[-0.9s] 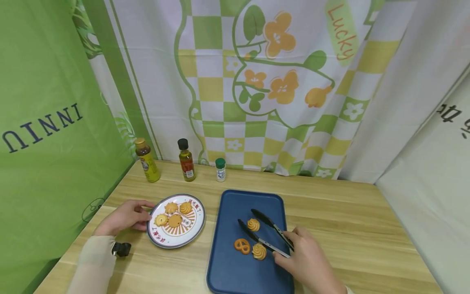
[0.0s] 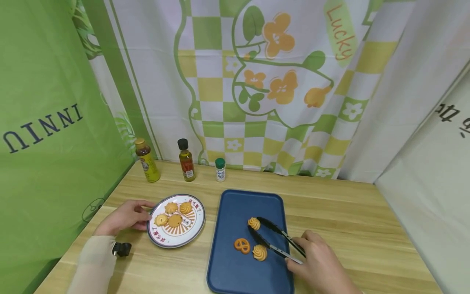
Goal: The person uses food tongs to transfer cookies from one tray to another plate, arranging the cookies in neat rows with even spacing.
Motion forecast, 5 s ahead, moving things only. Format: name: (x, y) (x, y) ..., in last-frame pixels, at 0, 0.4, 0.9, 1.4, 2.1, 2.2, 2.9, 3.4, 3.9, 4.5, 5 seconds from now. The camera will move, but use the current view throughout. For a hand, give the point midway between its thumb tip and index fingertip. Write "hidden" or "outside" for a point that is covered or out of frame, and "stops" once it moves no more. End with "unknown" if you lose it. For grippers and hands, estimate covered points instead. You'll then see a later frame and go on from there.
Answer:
black-tipped metal food tongs: (281, 243) (280, 242) (275, 239) (261, 232) (227, 226) (223, 226) (214, 226) (213, 227) (218, 226) (241, 236) (257, 252)
round swirl butter cookie: (254, 224) (254, 223) (250, 219) (236, 216) (202, 214) (198, 215) (190, 216) stops
right hand: (290, 250) (289, 249) (284, 243) (270, 237) (238, 231) (235, 230) (225, 231) (225, 232) (230, 231) (252, 242) (268, 258)

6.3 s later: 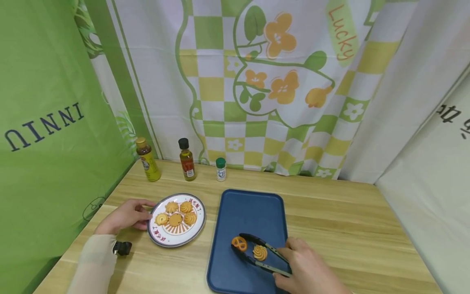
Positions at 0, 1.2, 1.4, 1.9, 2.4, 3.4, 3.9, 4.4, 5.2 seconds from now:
black-tipped metal food tongs: (264, 256) (212, 240) (204, 238) (191, 237) (191, 238) (202, 238) (223, 249) (243, 252) (276, 263)
pretzel-shaped cookie: (239, 243) (187, 233) (179, 232) (166, 231) stops
right hand: (275, 264) (225, 246) (217, 243) (204, 245) (205, 244) (217, 244) (237, 258) (256, 261) (290, 274)

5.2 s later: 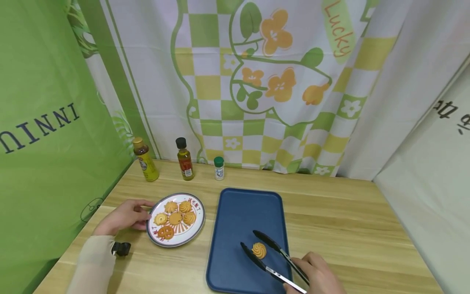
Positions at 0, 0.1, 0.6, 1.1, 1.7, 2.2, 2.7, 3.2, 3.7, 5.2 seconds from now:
black-tipped metal food tongs: (275, 261) (278, 263) (285, 272) (284, 271) (280, 266) (263, 253) (235, 243) (210, 240) (206, 241) (212, 237)
round swirl butter cookie: (258, 251) (258, 251) (259, 251) (260, 250) (256, 244) (241, 236) (212, 230) (186, 228) (182, 230) (182, 230)
right hand: (289, 272) (291, 273) (301, 284) (301, 283) (292, 276) (276, 263) (248, 252) (225, 246) (219, 245) (227, 244)

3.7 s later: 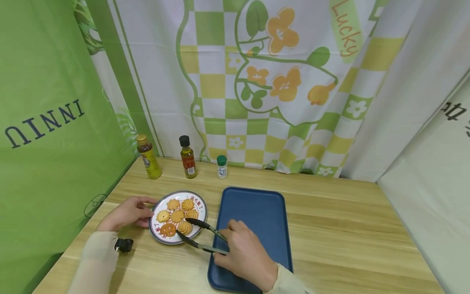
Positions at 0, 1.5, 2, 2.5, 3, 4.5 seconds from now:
black-tipped metal food tongs: (208, 239) (214, 236) (231, 231) (279, 224) (325, 233) (343, 241)
right hand: (221, 244) (229, 243) (245, 239) (291, 232) (336, 242) (352, 260)

